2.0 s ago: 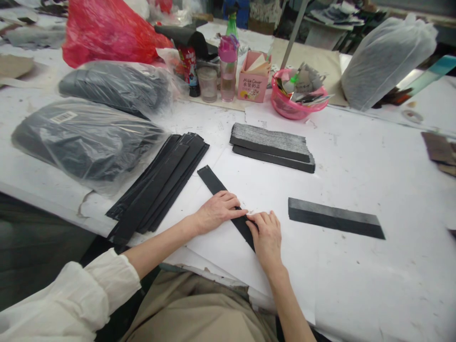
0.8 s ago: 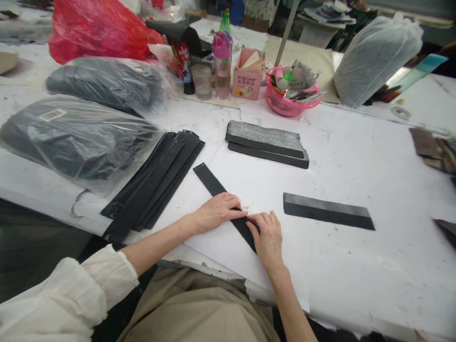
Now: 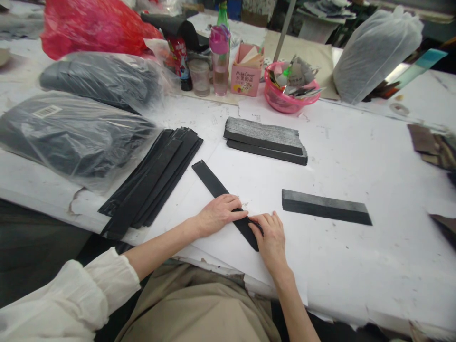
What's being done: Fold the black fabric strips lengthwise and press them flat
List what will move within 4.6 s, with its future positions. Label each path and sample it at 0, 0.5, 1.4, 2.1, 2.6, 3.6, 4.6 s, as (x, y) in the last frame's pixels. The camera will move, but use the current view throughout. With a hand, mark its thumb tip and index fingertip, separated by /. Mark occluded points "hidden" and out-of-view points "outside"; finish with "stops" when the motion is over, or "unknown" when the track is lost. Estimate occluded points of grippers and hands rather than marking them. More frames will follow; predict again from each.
left hand: (239, 216)/(247, 213) (242, 221)/(250, 217) (247, 228)/(255, 223) (249, 233)/(259, 229) (251, 236)/(260, 231) stops
right hand: (252, 221)/(249, 220) (253, 225)/(252, 224) (259, 232)/(256, 230) (264, 238)/(260, 233) (264, 241)/(262, 236) (265, 241)/(263, 240) (278, 256)/(265, 241)

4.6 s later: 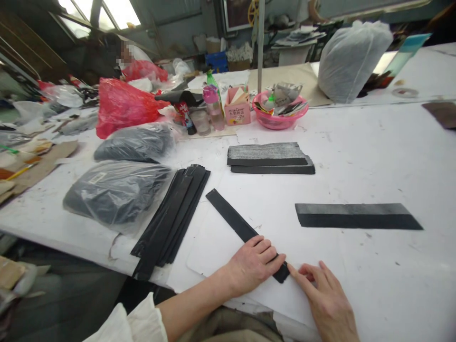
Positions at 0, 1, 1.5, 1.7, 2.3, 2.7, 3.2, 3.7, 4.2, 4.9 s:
black folded fabric strip: (244, 231) (246, 235) (242, 231) (242, 230) (243, 231) (242, 230) (253, 242) (258, 244) stops
left hand: (275, 263)/(285, 256) (229, 224)/(227, 203) (229, 225)/(227, 204) (229, 225)/(227, 204) (228, 224)/(231, 211) (229, 224)/(231, 211) (238, 240)/(242, 231) (237, 239)/(239, 222) (229, 233)/(228, 218) (230, 233)/(231, 219)
right hand: (308, 284)/(290, 266) (291, 278)/(284, 255) (301, 287)/(293, 268) (290, 274)/(287, 256) (254, 257)/(252, 236) (275, 272)/(265, 251) (292, 277)/(287, 258) (245, 244)/(243, 225) (246, 241)/(244, 226) (238, 229)/(232, 222)

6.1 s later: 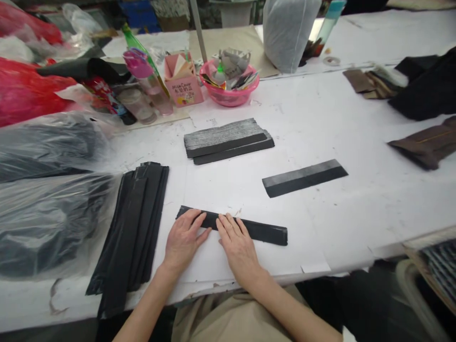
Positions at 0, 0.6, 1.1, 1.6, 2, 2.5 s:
left hand: (207, 227)/(205, 215) (207, 227)/(211, 215) (207, 227)/(210, 215) (208, 232)/(215, 219) (217, 231)/(227, 219) (215, 232)/(221, 216)
right hand: (222, 237)/(216, 220) (246, 238)/(242, 222) (261, 250)/(256, 232) (273, 252)/(267, 237) (240, 232)/(234, 220) (255, 237)/(252, 226)

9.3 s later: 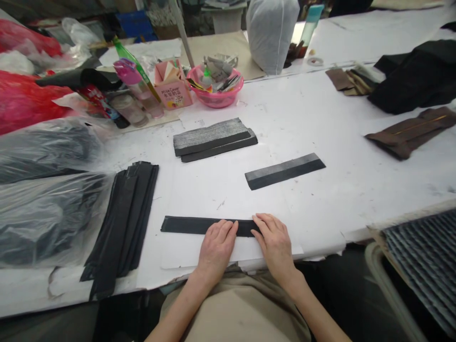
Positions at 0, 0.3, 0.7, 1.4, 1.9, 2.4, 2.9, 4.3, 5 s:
black folded fabric strip: (215, 227) (216, 227) (219, 227) (218, 227) (212, 233) (212, 244) (216, 245) (217, 249) (221, 248)
left hand: (231, 236)/(238, 224) (234, 236)/(239, 223) (218, 238)/(217, 219) (197, 241)/(199, 230) (180, 235)/(177, 230) (186, 237)/(190, 241) (188, 238)/(193, 238) (191, 239)/(196, 243) (194, 239)/(198, 244)
right hand: (255, 228)/(252, 217) (244, 229)/(237, 217) (243, 232)/(236, 215) (199, 223)/(198, 217) (190, 228)/(196, 227) (192, 228)/(195, 236) (196, 231)/(199, 235) (198, 233)/(197, 235) (200, 234)/(200, 237)

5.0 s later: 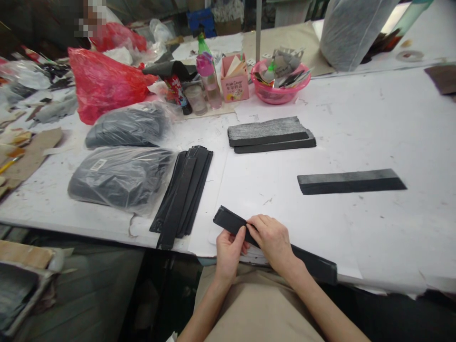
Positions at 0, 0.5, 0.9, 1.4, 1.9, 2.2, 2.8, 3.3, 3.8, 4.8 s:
black folded fabric strip: (270, 243) (274, 245) (274, 245) (271, 246) (272, 246) (273, 246) (271, 249) (270, 246) (264, 249) (261, 214)
left hand: (245, 227)/(245, 232) (248, 229)/(248, 234) (248, 225)/(249, 245) (246, 225)/(248, 243) (246, 226)/(249, 242) (246, 227)/(249, 243) (244, 226)/(247, 245) (244, 226)/(246, 236) (244, 226)/(242, 223) (227, 207)/(234, 192)
right hand: (251, 224)/(250, 227) (254, 224)/(253, 229) (254, 223)/(253, 229) (252, 225)/(251, 231) (252, 226)/(251, 230) (253, 226)/(252, 230) (250, 225)/(249, 230) (255, 222)/(254, 225) (249, 227)/(250, 233) (263, 217)/(257, 204)

